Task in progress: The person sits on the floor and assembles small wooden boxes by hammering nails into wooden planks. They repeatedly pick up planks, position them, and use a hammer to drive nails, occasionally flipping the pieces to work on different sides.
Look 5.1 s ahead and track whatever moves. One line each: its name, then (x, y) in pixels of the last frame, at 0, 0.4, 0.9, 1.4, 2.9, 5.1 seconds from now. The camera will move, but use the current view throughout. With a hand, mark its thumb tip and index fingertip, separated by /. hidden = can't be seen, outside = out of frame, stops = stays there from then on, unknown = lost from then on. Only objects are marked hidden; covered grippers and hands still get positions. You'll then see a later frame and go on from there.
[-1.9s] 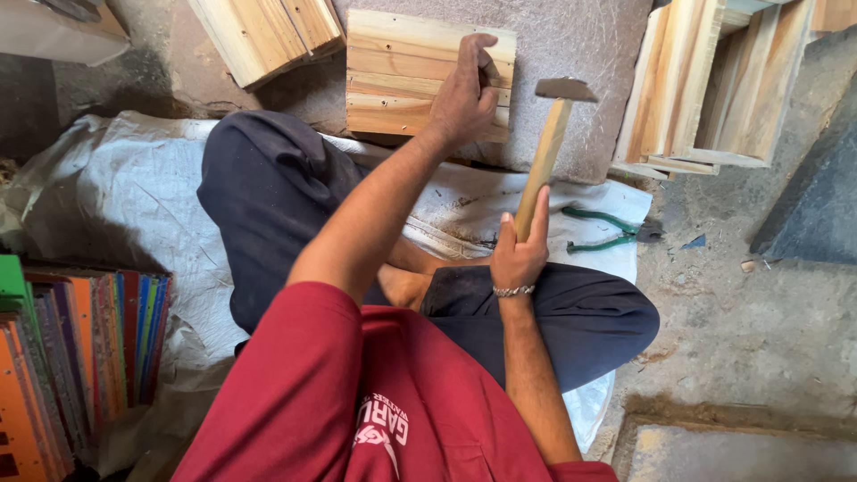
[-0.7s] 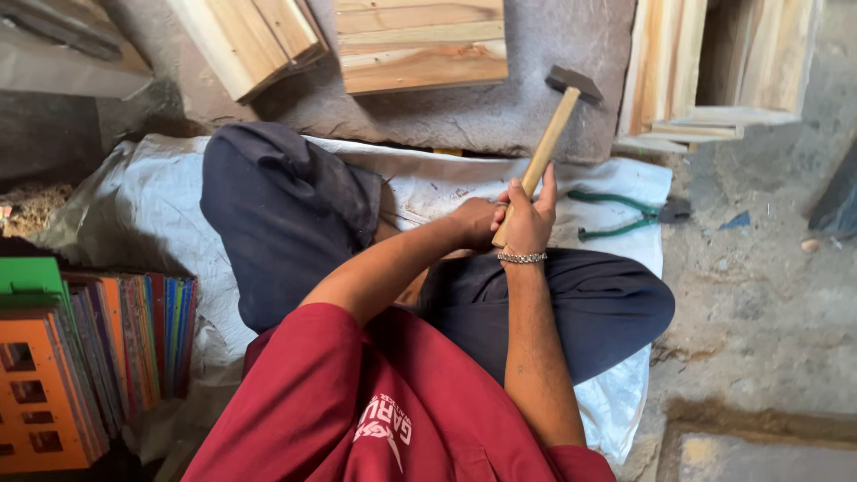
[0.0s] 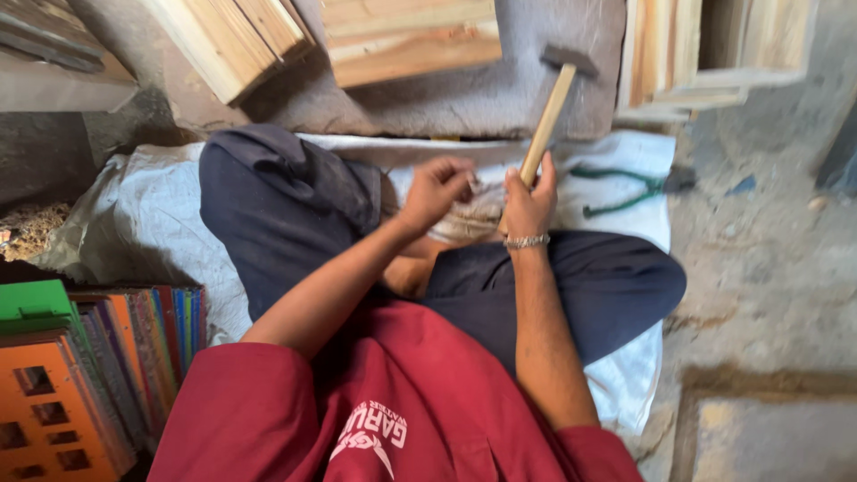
wooden-handled hammer: (546, 123) (539, 129) (543, 130) (568, 112) (566, 112) (574, 111)
small wooden box: (410, 29) (410, 29) (410, 29) (410, 29) (410, 29) outside
left hand: (470, 177)/(475, 171) (453, 154)/(463, 138) (463, 154)/(466, 145) (469, 195)/(470, 190) (486, 106)/(509, 85) outside
right hand: (510, 172)/(544, 151) (506, 172)/(535, 153) (532, 162)/(537, 147) (592, 153)/(583, 130) (563, 144)/(563, 128) (554, 140)/(550, 133)

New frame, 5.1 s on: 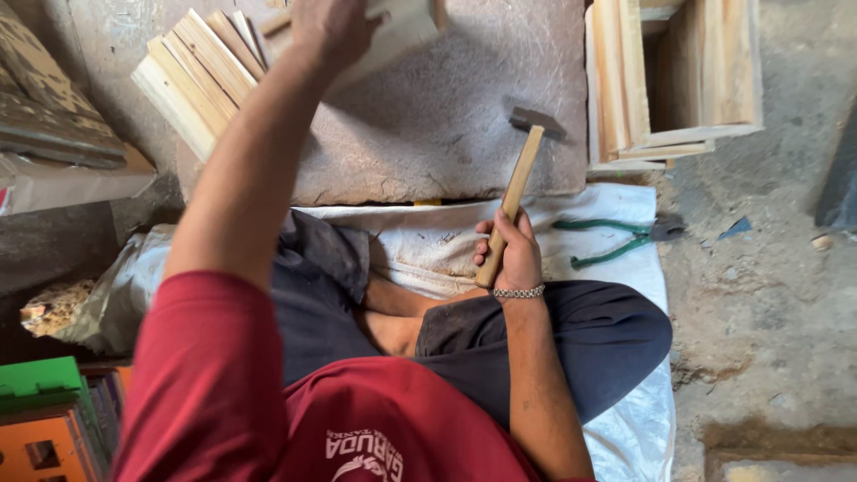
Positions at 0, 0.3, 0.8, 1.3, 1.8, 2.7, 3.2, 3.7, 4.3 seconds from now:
wooden-handled hammer: (518, 183) (519, 194) (607, 89) (478, 103) (467, 124) (317, 126) (380, 166) (508, 225) (438, 134)
small wooden box: (375, 33) (406, 74) (420, 77) (421, 74) (423, 80) (461, 69) (463, 64) (400, 97) (402, 94)
left hand: (387, 30)/outside (398, 85)/(395, 40) (405, 71)/(404, 46) (408, 72)/(407, 49) (353, 112)/(327, 78) (364, 104)/(342, 72) (373, 99)/(351, 71) (373, 96)/(369, 61) (374, 95)/(374, 85)
right hand: (503, 211)/(500, 203) (496, 225)/(521, 196) (525, 155)/(587, 110) (475, 176)/(486, 119) (463, 185)/(471, 129) (353, 203)/(338, 151) (396, 224)/(391, 184) (479, 279)/(523, 230) (457, 235)/(471, 173)

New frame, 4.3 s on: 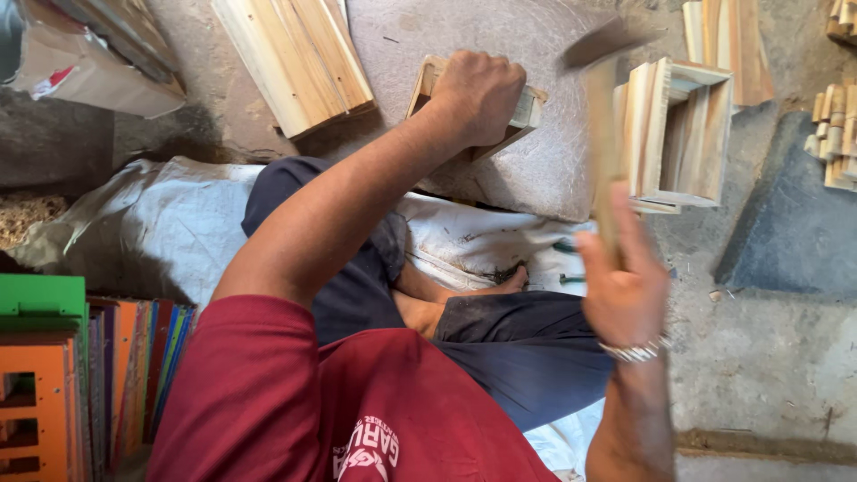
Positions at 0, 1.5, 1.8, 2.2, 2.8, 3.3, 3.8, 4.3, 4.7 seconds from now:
wooden-handled hammer: (605, 154) (585, 238) (582, 248) (558, 228) (568, 221) (567, 218) (561, 218) stops
small wooden box: (477, 107) (475, 119) (474, 130) (454, 153) (484, 145) (473, 113) (466, 111) (503, 48) (486, 56)
left hand: (490, 101)/(490, 93) (487, 102)/(496, 72) (431, 111)/(429, 100) (410, 132)/(406, 133) (425, 142)/(459, 136) (449, 172)/(467, 131) (456, 174)/(480, 111) (499, 72)/(492, 36) (481, 63)/(498, 25)
right hand: (588, 242)/(628, 193) (550, 287)/(590, 251) (550, 283)/(590, 255) (542, 248)/(565, 224) (546, 240)/(573, 221) (543, 236)/(571, 217) (542, 235)/(568, 215) stops

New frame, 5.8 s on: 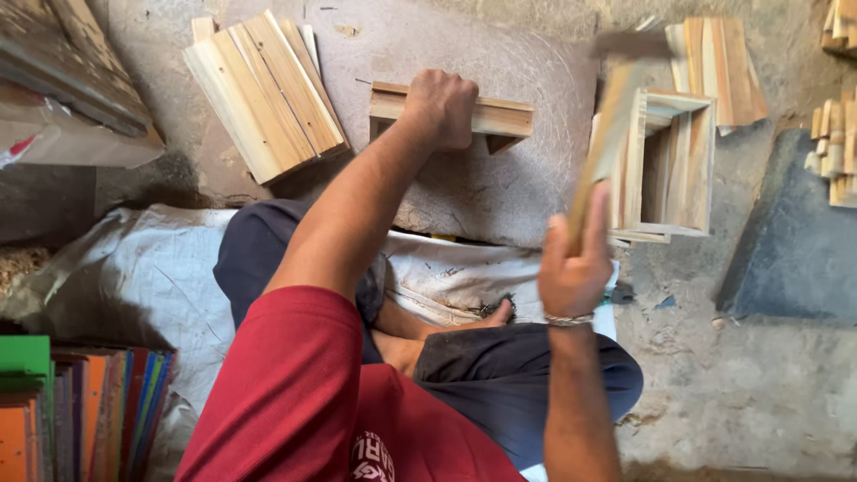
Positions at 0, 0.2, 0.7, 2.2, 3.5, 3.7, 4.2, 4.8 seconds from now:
wooden-handled hammer: (603, 141) (571, 146) (564, 136) (547, 216) (569, 213) (569, 213) (569, 213) (555, 213)
small wooden box: (450, 115) (454, 109) (464, 100) (446, 133) stops
few small nails: hidden hidden hidden hidden (465, 273) (462, 272) (476, 282) (498, 177)
left hand: (450, 109)/(453, 100) (458, 107)/(454, 104) (464, 112)/(465, 97) (495, 309)/(491, 305) (474, 284)/(468, 284) (478, 296)/(474, 293) (479, 290)/(478, 281) (499, 181)/(507, 177)
right hand: (555, 210)/(602, 173) (550, 216)/(595, 177) (536, 213)/(574, 171) (528, 247)/(555, 221) (527, 229)/(545, 209) (511, 183)/(519, 177) (524, 183)/(531, 173) (536, 249)/(552, 238)

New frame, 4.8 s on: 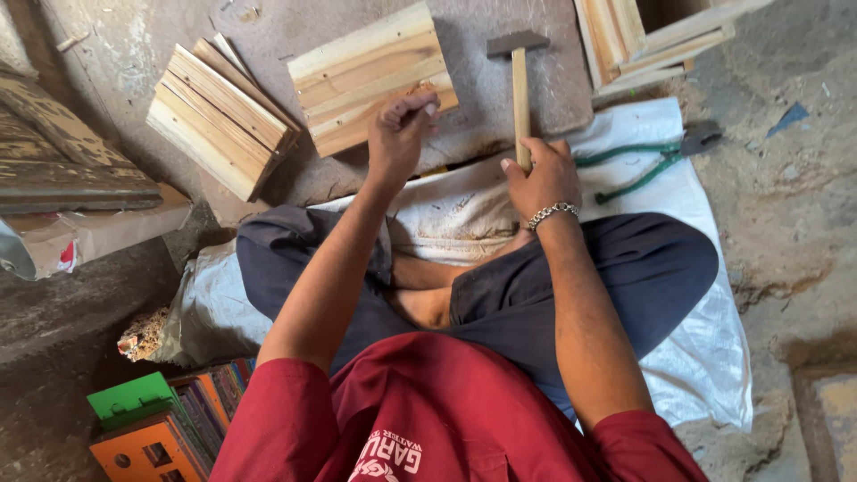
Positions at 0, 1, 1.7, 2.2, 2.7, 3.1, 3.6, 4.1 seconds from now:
wooden-handled hammer: (521, 110) (514, 121) (476, 116) (469, 120) (600, 77) (647, 138) (513, 112) (505, 154)
small wooden box: (371, 78) (371, 78) (371, 78) (371, 78) (364, 89) stops
few small nails: (426, 107) (431, 80) (428, 84) (426, 85) (415, 73) (414, 70) hidden hidden
left hand: (430, 110)/(437, 101) (436, 79)/(442, 71) (440, 87)/(410, 32) (441, 86)/(399, 32) (425, 85)/(396, 33) (419, 80)/(398, 37) (425, 79)/(406, 42) (386, 91)/(331, 25)
right hand: (505, 165)/(524, 141) (492, 159)/(514, 139) (474, 184)/(491, 135) (475, 190)/(483, 144) (500, 174)/(529, 141) (534, 170)/(563, 134) (489, 191)/(511, 156) (484, 199)/(518, 154)

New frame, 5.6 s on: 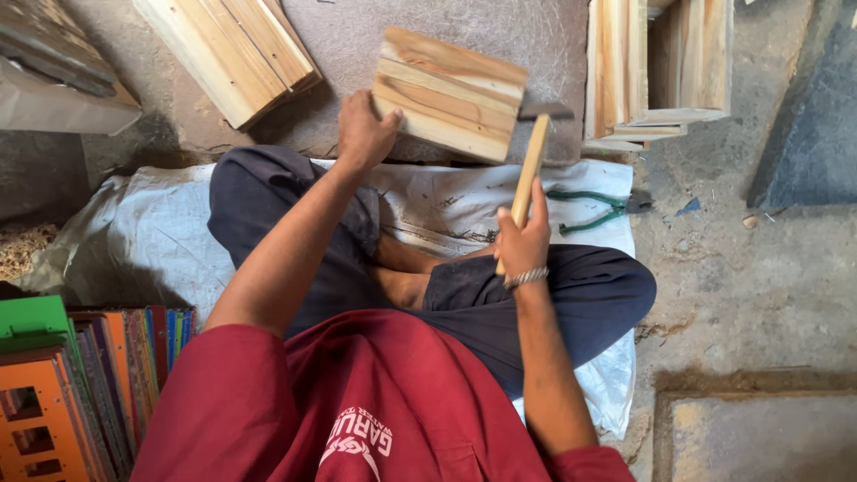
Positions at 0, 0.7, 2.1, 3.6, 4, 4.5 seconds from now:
wooden-handled hammer: (528, 181) (534, 156) (528, 146) stops
small wooden box: (447, 94) (424, 101) stops
small nail: hidden hidden (463, 206) (490, 33) (473, 22) (467, 22)
left hand: (399, 114)/(373, 95) (496, 256)/(488, 251) (459, 202)/(454, 204) (464, 18)/(459, 10) (460, 16)/(457, 10) (456, 15)/(456, 8)
right hand: (500, 211)/(535, 178) (509, 193)/(542, 167) (486, 197)/(485, 190) (487, 30)/(486, 23) (482, 33)/(480, 32) (476, 33)/(470, 33)

